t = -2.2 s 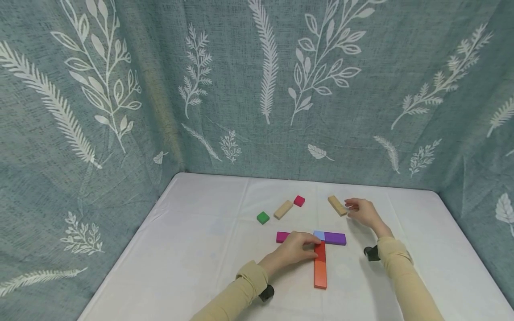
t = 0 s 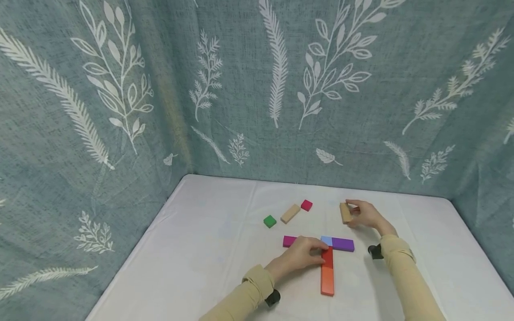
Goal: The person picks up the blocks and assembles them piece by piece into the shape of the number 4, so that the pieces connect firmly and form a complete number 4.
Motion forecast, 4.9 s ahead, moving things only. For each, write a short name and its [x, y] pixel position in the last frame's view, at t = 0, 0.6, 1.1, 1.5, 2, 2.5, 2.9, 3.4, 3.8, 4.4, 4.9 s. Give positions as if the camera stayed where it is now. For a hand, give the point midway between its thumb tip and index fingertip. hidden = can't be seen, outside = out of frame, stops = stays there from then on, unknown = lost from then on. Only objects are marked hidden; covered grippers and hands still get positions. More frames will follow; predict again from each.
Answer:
natural wood rectangular block: [345, 212] [348, 205] [349, 198] [348, 194] [342, 192] [337, 193] [332, 197] [329, 204] [327, 212] [326, 223] [325, 225]
right hand: [334, 212] [336, 204] [338, 197] [336, 193] [332, 191] [325, 192] [322, 196] [318, 202] [316, 211] [315, 220] [315, 222]

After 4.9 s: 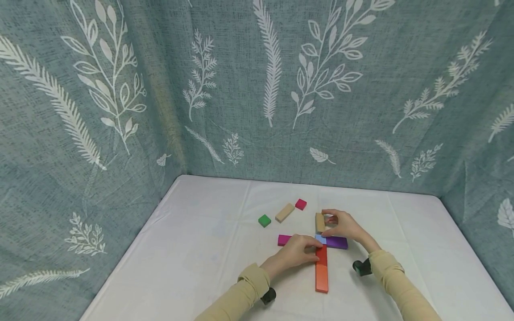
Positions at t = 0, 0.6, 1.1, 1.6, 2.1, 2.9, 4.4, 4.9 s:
left hand: [310, 250] [310, 250] [310, 249] [310, 250] [310, 250] [311, 250] [310, 237] [299, 222]
right hand: [309, 221] [310, 221] [310, 220] [316, 213] [315, 221] [312, 240] stops

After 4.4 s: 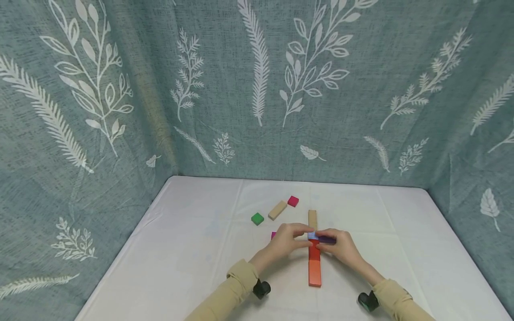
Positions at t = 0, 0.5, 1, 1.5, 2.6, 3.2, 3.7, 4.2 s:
magenta rectangular block: [275, 236] [275, 236] [275, 236] [275, 236] [281, 238] [281, 237] [283, 229] [290, 221]
left hand: [302, 234] [290, 220] [274, 214] [269, 228] [269, 235] [269, 234] [271, 226] [277, 219]

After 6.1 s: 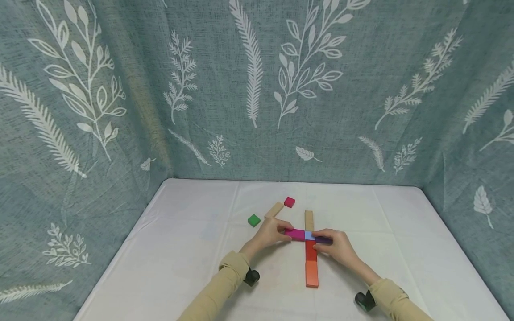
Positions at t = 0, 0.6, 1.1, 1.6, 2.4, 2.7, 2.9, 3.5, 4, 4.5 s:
left hand: [282, 231] [282, 234] [283, 234] [282, 232] [277, 208] [267, 199] [259, 197] [245, 202] [244, 210] [245, 216]

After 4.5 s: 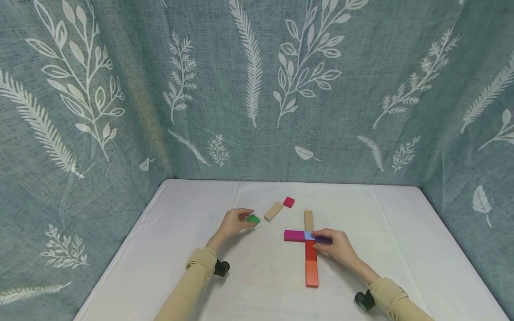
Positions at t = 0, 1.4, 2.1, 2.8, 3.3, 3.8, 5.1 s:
green square block: [253, 220] [253, 221] [254, 214] [261, 209] [270, 214] [274, 221] [277, 230]
left hand: [245, 216] [245, 219] [246, 212] [253, 207] [261, 212] [266, 219] [269, 228]

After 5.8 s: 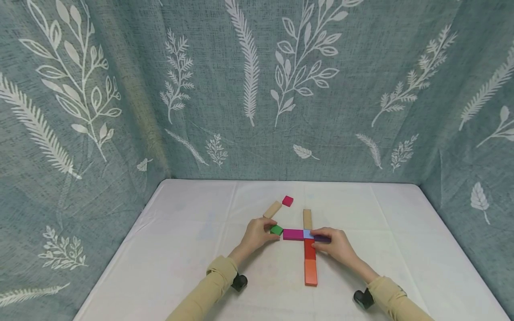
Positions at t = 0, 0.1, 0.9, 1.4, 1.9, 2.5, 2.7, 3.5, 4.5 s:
left hand: [268, 228] [268, 229] [269, 229] [269, 223] [266, 208] [262, 200] [260, 204] [260, 210] [259, 211]

